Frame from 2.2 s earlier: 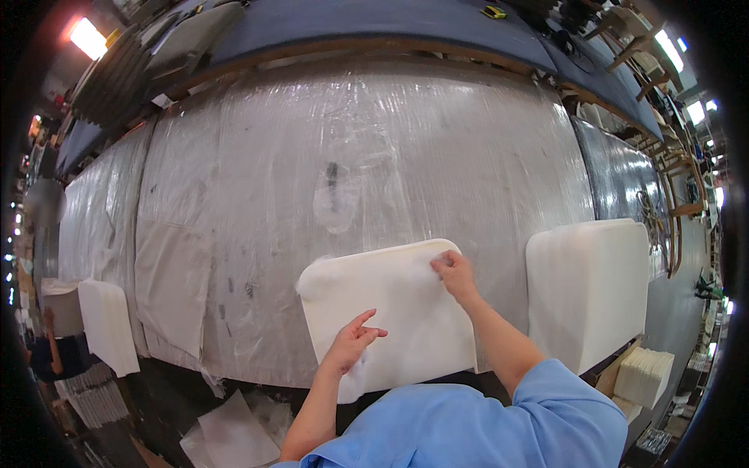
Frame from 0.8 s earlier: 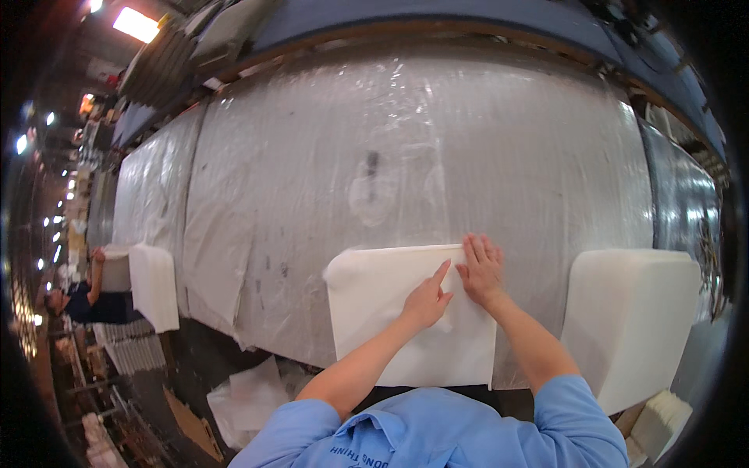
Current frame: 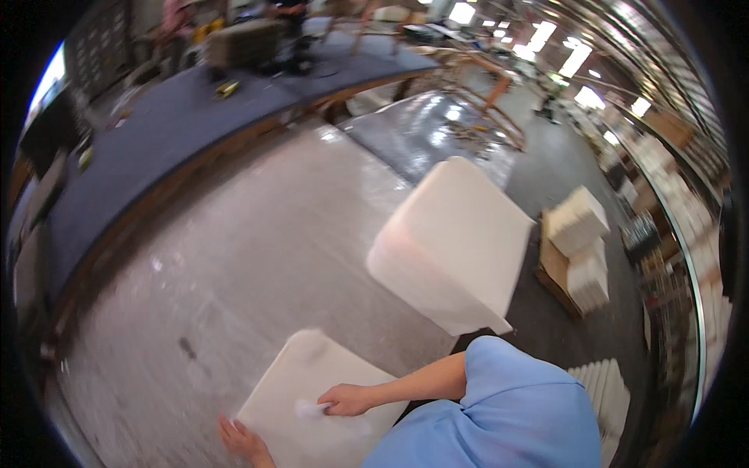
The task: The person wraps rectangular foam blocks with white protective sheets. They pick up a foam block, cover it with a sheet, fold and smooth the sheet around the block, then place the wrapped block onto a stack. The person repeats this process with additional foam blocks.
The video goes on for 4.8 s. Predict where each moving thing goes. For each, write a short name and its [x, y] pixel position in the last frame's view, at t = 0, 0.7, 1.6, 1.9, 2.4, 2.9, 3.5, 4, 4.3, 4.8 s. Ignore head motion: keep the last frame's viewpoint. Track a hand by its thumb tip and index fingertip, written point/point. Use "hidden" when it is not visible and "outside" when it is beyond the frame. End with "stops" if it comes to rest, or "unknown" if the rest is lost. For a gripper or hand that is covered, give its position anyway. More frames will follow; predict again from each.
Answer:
tuft of white fiber stuffing: [309, 408] [352, 366] [450, 381] [499, 345] [528, 228] hidden hidden hidden hidden hidden
left hand: [234, 419]/[222, 417] [280, 425]/[256, 415] [456, 391]/[449, 384] [487, 389]/[477, 383] [454, 368]/[441, 370] [477, 395]/[472, 402] [479, 392]/[471, 396] outside outside outside
right hand: [327, 413]/[324, 409] [357, 380]/[351, 385] [467, 398]/[449, 388] [504, 347]/[500, 341] [528, 235]/[529, 231] [480, 254]/[474, 256] [469, 260]/[464, 254] [451, 369]/[438, 364] [425, 405]/[410, 400] outside

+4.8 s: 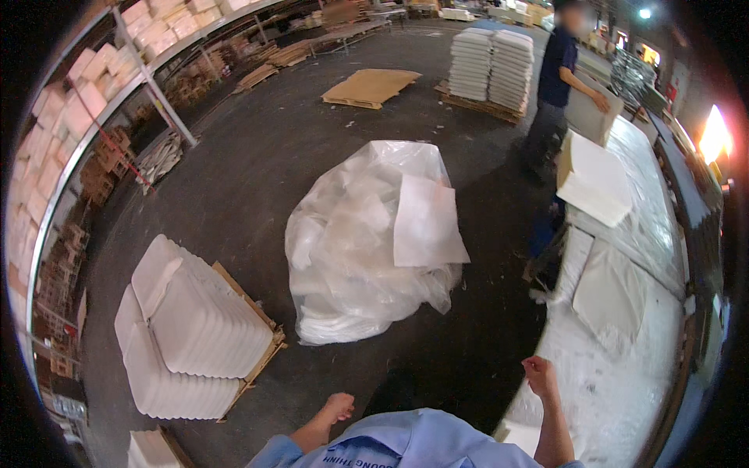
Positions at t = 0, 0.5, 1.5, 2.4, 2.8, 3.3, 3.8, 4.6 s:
white batting sheet: [428, 222] [428, 222] [429, 222] [387, 193] [339, 233] [366, 231] [467, 198] [478, 271]
white batting sheet: hidden hidden hidden hidden hidden [328, 200] [374, 175] [395, 193]
left hand: [359, 395]/[360, 398] [320, 338]/[323, 341] [379, 258]/[382, 258] [356, 221]/[354, 217] [338, 226]/[341, 226] [317, 210]/[325, 213] [329, 165]/[325, 163] [406, 265]/[420, 246]
right hand: [524, 363]/[523, 366] [424, 317]/[424, 315] [411, 217]/[413, 211] [370, 200]/[377, 182] [337, 219]/[337, 223] [398, 205]/[392, 211] [520, 204]/[514, 208] [504, 304]/[500, 299]

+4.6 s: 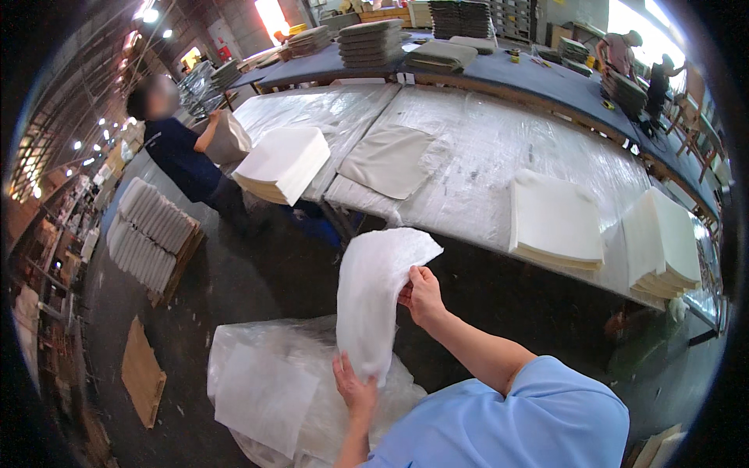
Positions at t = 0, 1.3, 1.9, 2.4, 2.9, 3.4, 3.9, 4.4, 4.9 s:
white batting sheet: [372, 295] [522, 279] [571, 208] [564, 202] [548, 198] [545, 203] [554, 194] [548, 211] [546, 215]
left hand: [368, 371]/[346, 356] [445, 330]/[427, 326] [496, 188]/[490, 188] [511, 149]/[508, 154] [502, 158]/[498, 164] [503, 208]/[498, 215] [502, 191]/[497, 196] [500, 219]/[493, 225] [494, 225]/[490, 233]
right hand: [412, 265]/[406, 270] [529, 266]/[528, 260] [616, 177]/[610, 179] [601, 179]/[598, 182] [583, 186]/[586, 193] [588, 214]/[589, 221] [601, 206]/[601, 213] [595, 235]/[596, 243] [597, 248]/[598, 255]

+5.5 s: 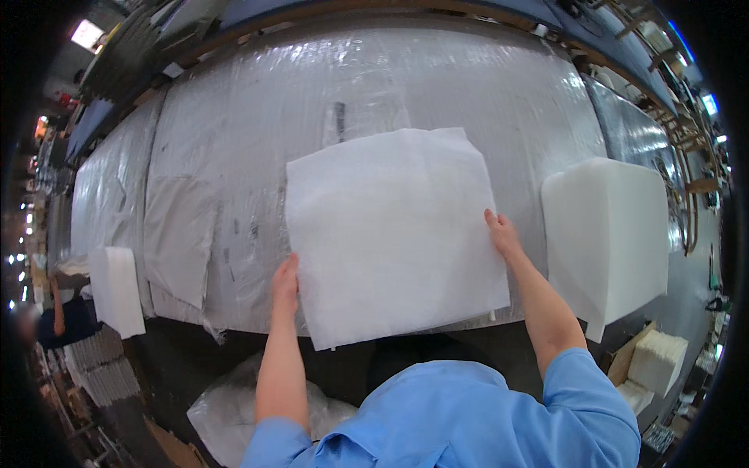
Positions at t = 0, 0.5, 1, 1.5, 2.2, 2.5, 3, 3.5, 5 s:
left hand: [293, 255]/[301, 259] [296, 240]/[301, 247] [295, 238]/[301, 242] [304, 301]/[311, 300] [309, 293]/[308, 296] [309, 291]/[307, 295] [307, 298]/[311, 305] [289, 281]/[301, 285] [290, 184]/[299, 198]
right hand: [488, 211]/[488, 222] [489, 210]/[491, 222] [484, 211]/[488, 225] [494, 258]/[495, 268] [487, 258]/[493, 265] [485, 256]/[491, 263] [493, 257]/[493, 268] [504, 236]/[499, 246] [469, 150]/[467, 166]

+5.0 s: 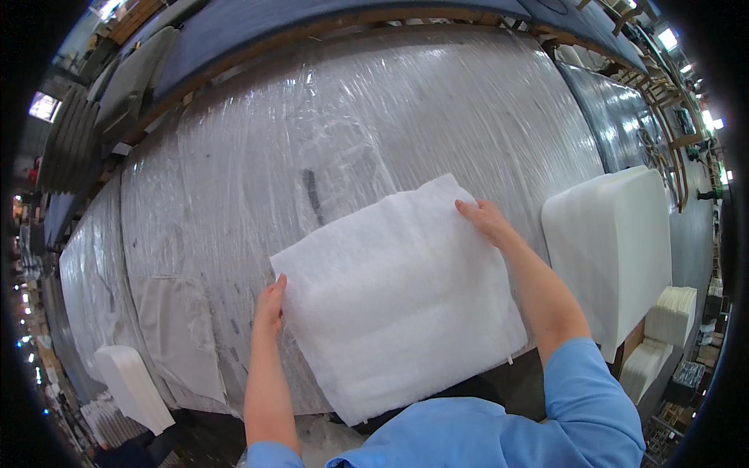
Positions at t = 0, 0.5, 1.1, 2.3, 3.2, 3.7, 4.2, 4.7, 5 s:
left hand: [278, 273]/[291, 282] [271, 283]/[275, 289] [290, 253]/[291, 260] [301, 336]/[303, 335] [325, 372]/[327, 371] [323, 372]/[318, 375] [346, 377]/[346, 378] [332, 373]/[346, 364] [329, 371]/[330, 372]
right hand: [462, 198]/[461, 211] [468, 202]/[473, 211] [437, 181]/[444, 186] [493, 262]/[494, 271] [498, 302]/[503, 304] [499, 302]/[501, 299] [486, 323]/[492, 312] [498, 298]/[487, 307] [502, 295]/[498, 302]

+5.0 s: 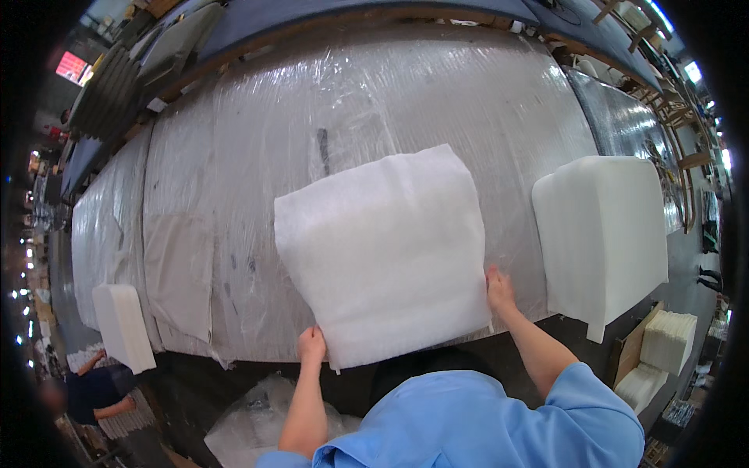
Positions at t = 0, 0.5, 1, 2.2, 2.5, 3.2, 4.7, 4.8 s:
cream foam block: [391, 269] [391, 269] [391, 269] [391, 269] [391, 269] [386, 271] [390, 296] [392, 294]
white batting sheet: [386, 256] [383, 252] [383, 253] [383, 251] [381, 252] [380, 252] [387, 283] [387, 279]
left hand: [313, 317]/[315, 322] [290, 263]/[296, 268] [295, 263]/[297, 273] [287, 268]/[297, 274] [279, 237]/[293, 245] [285, 232]/[287, 245] [254, 300]/[278, 282] [242, 309]/[267, 284]
right hand: [489, 264]/[486, 275] [475, 218]/[478, 230] [471, 220]/[478, 229] [478, 222]/[478, 232] [468, 190]/[461, 199] [467, 190]/[472, 202] [503, 236]/[484, 237] [517, 245]/[492, 237]

